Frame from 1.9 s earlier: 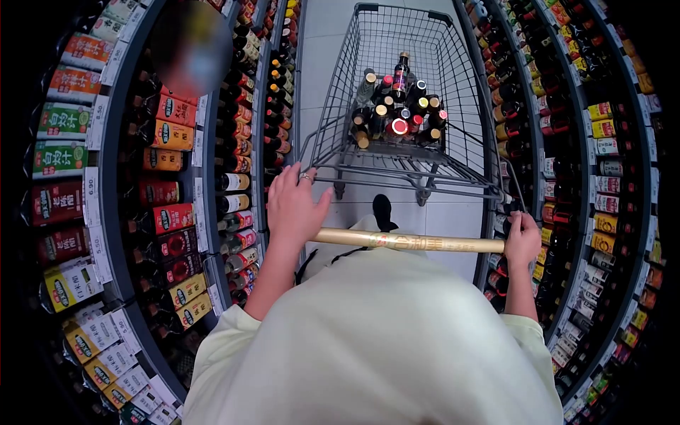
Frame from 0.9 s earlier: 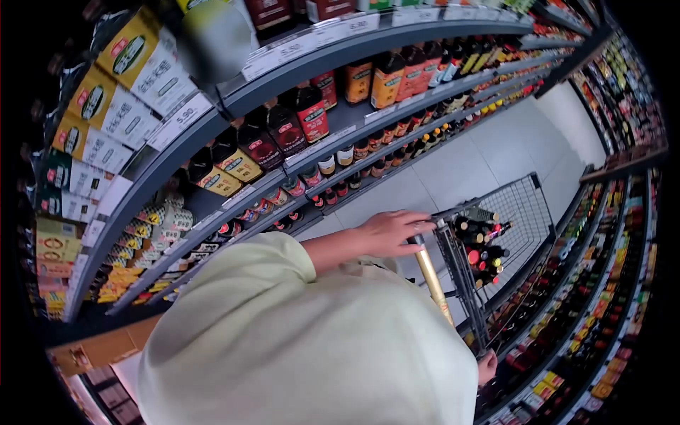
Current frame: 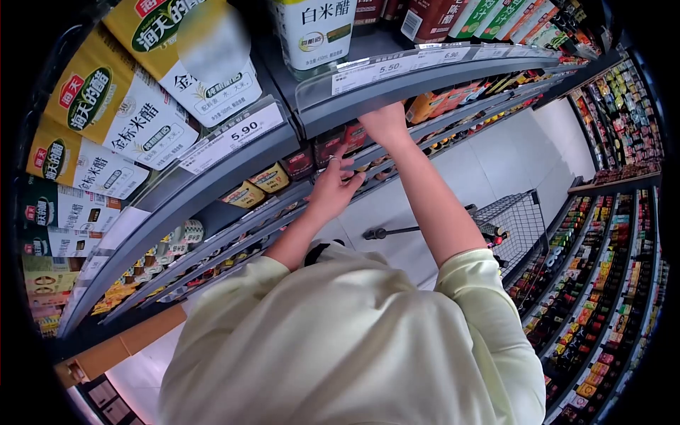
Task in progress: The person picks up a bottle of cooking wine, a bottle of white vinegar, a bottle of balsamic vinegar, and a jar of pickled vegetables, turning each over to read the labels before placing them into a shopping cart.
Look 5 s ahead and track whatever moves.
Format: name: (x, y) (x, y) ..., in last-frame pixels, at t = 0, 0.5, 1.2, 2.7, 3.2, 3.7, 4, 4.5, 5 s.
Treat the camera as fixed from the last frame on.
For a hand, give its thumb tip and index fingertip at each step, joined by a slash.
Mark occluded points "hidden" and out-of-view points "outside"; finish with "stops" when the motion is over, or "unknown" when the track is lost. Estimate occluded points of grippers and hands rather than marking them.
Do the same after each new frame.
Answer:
red-label vinegar bottle with gold cap: (357, 133) (399, 140) (498, 246) (508, 269) (504, 274) (503, 265) (508, 276) (519, 298) (568, 310)
left hand: (361, 178)/(344, 147) (383, 180)/(355, 153) (462, 243)/(460, 226) (475, 278)/(471, 279) (477, 295)/(480, 260) (472, 270)/(476, 269) (481, 297)/(486, 270) (493, 307)/(506, 273) (484, 271)/(488, 249)
right hand: (347, 107)/(354, 91) (430, 135)/(433, 126) (567, 248)/(557, 233) (552, 276)/(552, 242) (542, 264)/(539, 254) (523, 281)/(536, 246) (541, 282)/(536, 253) (558, 297)/(547, 278) (587, 318)/(581, 310)

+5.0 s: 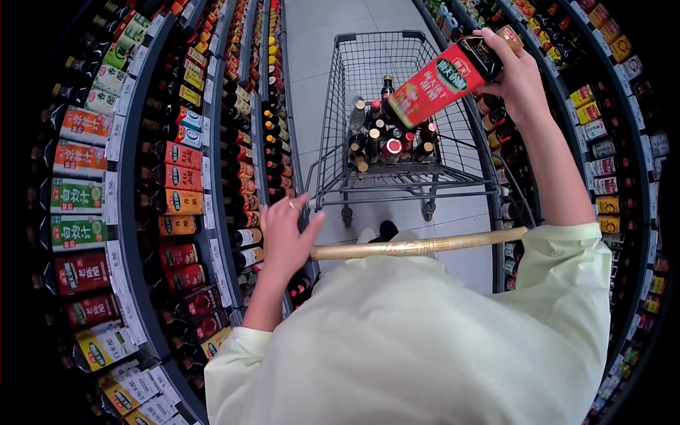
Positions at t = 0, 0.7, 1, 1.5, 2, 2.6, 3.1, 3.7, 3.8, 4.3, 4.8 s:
wire shopping cart: (395, 143) (391, 129) (388, 125) (382, 127) (380, 126) (380, 126) (389, 131) (392, 128) (390, 132) (370, 147) (346, 147)
red-label vinegar bottle with gold cap: (448, 80) (419, 79) (393, 70) (360, 90) (359, 95) (358, 87) stops
left hand: (321, 220)/(304, 199) (342, 243)/(328, 223) (343, 246)/(330, 228) (344, 255)/(332, 233) (348, 241)/(332, 231) (346, 238)/(330, 223) (335, 215)/(327, 201) (313, 209)/(308, 215) (311, 213)/(306, 219) (289, 230)/(286, 232) (276, 246)/(263, 241)
right hand: (488, 34)/(474, 37) (414, 69)/(421, 68) (392, 59)/(399, 59) (353, 86)/(356, 81) (356, 92)/(363, 85) (417, 105)/(417, 105) (490, 177)/(498, 169) (512, 184)/(518, 187) (511, 188)/(517, 189) (494, 197)/(502, 197) (461, 246)/(460, 218)

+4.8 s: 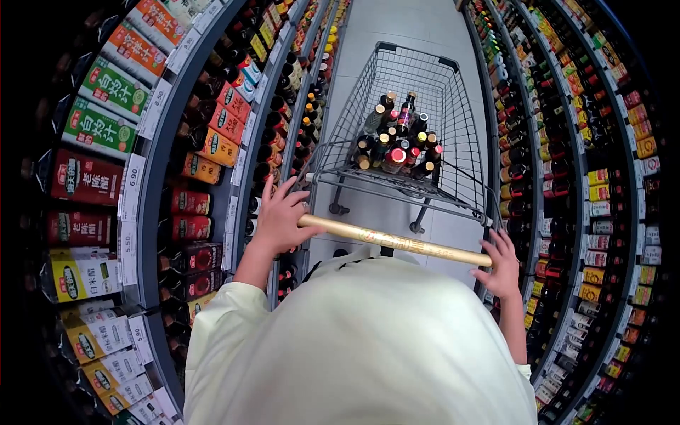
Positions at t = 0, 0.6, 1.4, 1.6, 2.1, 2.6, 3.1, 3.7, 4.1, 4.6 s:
wire shopping cart: (399, 154) (384, 137) (409, 106) (406, 97) (395, 77) (391, 64) (397, 56) (396, 55) (396, 55) (387, 57)
left hand: (320, 222)/(305, 213) (308, 199)/(312, 193) (326, 153)/(323, 148) (330, 139)/(324, 139) (333, 115)/(330, 117) (340, 95)/(340, 95) (345, 86)/(342, 88) (346, 81)/(342, 86) (345, 87)/(344, 86) (344, 88)/(343, 87)
right hand: (478, 269)/(484, 245) (483, 225)/(491, 229) (494, 179)/(498, 178) (494, 171)/(498, 169) (486, 158)/(487, 151) (488, 138)/(486, 131) (488, 127)/(487, 123) stops

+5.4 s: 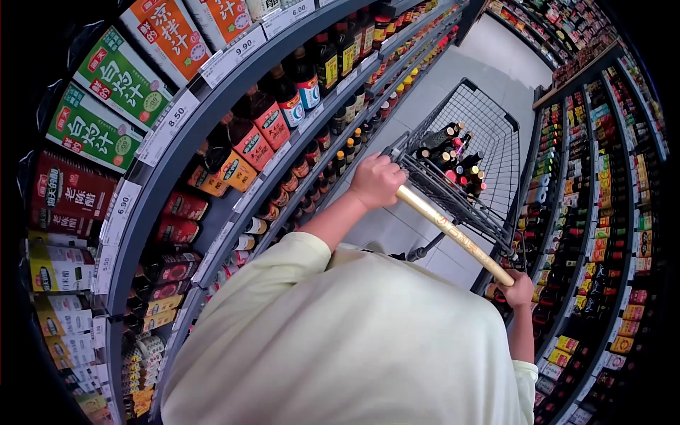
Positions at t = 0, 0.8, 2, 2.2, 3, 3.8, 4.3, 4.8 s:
wire shopping cart: (455, 172) (456, 169) (462, 174) (461, 171) (450, 178) (443, 176) (452, 165) (463, 157)
left hand: (394, 184)/(394, 184) (394, 184)/(393, 185) (396, 183)/(395, 184) (396, 183)/(395, 184) (399, 179)/(402, 177) (418, 156)/(416, 158) (430, 151)/(439, 127) (382, 61)/(360, 32)
right hand: (500, 284)/(505, 277) (500, 284)/(504, 276) (498, 284)/(504, 273) (499, 283)/(506, 275) (504, 280)/(507, 270) (514, 265)/(518, 251) (522, 180)/(522, 169) (409, 54)/(405, 47)

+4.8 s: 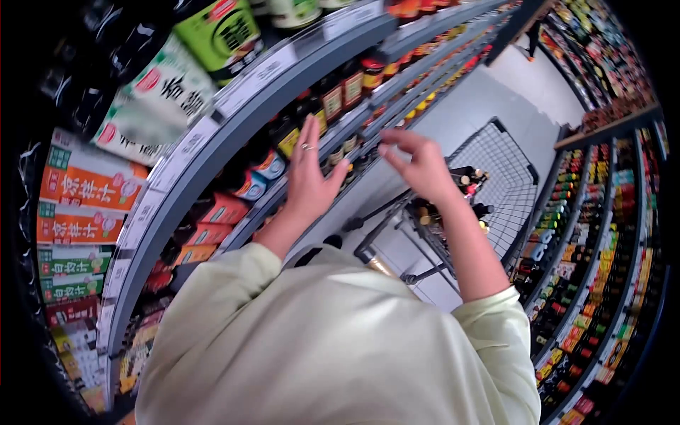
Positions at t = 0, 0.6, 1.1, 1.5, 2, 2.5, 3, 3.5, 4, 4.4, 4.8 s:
dark square bottle with yellow label and black cap: (285, 137) (285, 137) (333, 111) (411, 175) (453, 249) (455, 271) (464, 293) (473, 309) (471, 301) (466, 293) (466, 293)
left hand: (342, 162)/(314, 119) (334, 148)/(301, 112) (336, 170)/(309, 119) (349, 172)/(355, 148) (408, 251)/(411, 237) (406, 280)/(412, 255) (419, 310)/(434, 272) (436, 269)/(447, 264) (424, 309)/(442, 282) (426, 313)/(446, 271) (427, 310)/(446, 272)
right hand: (383, 151)/(384, 133) (295, 101)/(297, 92) (326, 103)/(343, 97) (485, 160)/(472, 152) (504, 246)/(507, 236) (504, 271)/(509, 250) (528, 288)/(516, 266) (533, 299)/(525, 296) (538, 291)/(527, 267) (496, 285)/(507, 263) (498, 285)/(504, 264)

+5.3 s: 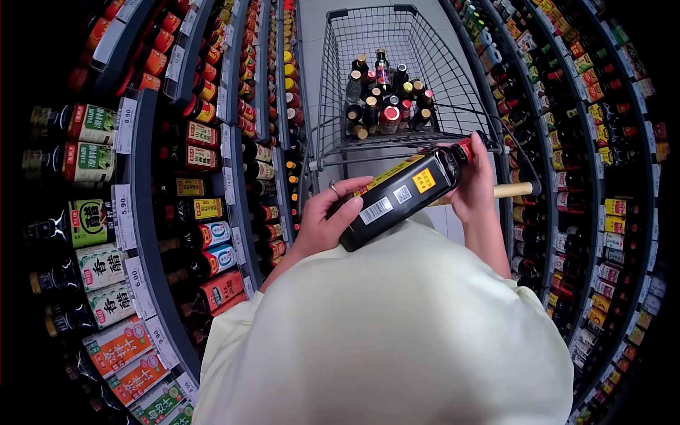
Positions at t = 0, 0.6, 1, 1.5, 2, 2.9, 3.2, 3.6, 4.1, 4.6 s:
wire shopping cart: (393, 112) (393, 112) (390, 110) (387, 106) (388, 106) (388, 105) (392, 104) (392, 101) (391, 91) (391, 78)
dark square bottle with yellow label and black cap: (404, 194) (430, 56) (420, 21) (404, 46) (396, 45) (393, 29) stops
left hand: (358, 201)/(368, 182) (347, 159)/(333, 146) (346, 179)/(330, 160) (339, 176)/(330, 163) (340, 184)/(329, 171) (342, 173)/(331, 159) (345, 170)/(334, 155) (348, 203)/(340, 180) (335, 169)/(335, 166) (332, 142)/(329, 140)
right hand: (474, 134)/(438, 142) (529, 86)/(509, 85) (446, 26)/(449, 31) (405, 56)/(416, 55) (396, 52)/(405, 49) (431, 54)/(433, 54) (506, 160)/(502, 139) (510, 168)/(520, 174) (510, 149)/(520, 155) (505, 127)/(515, 133)

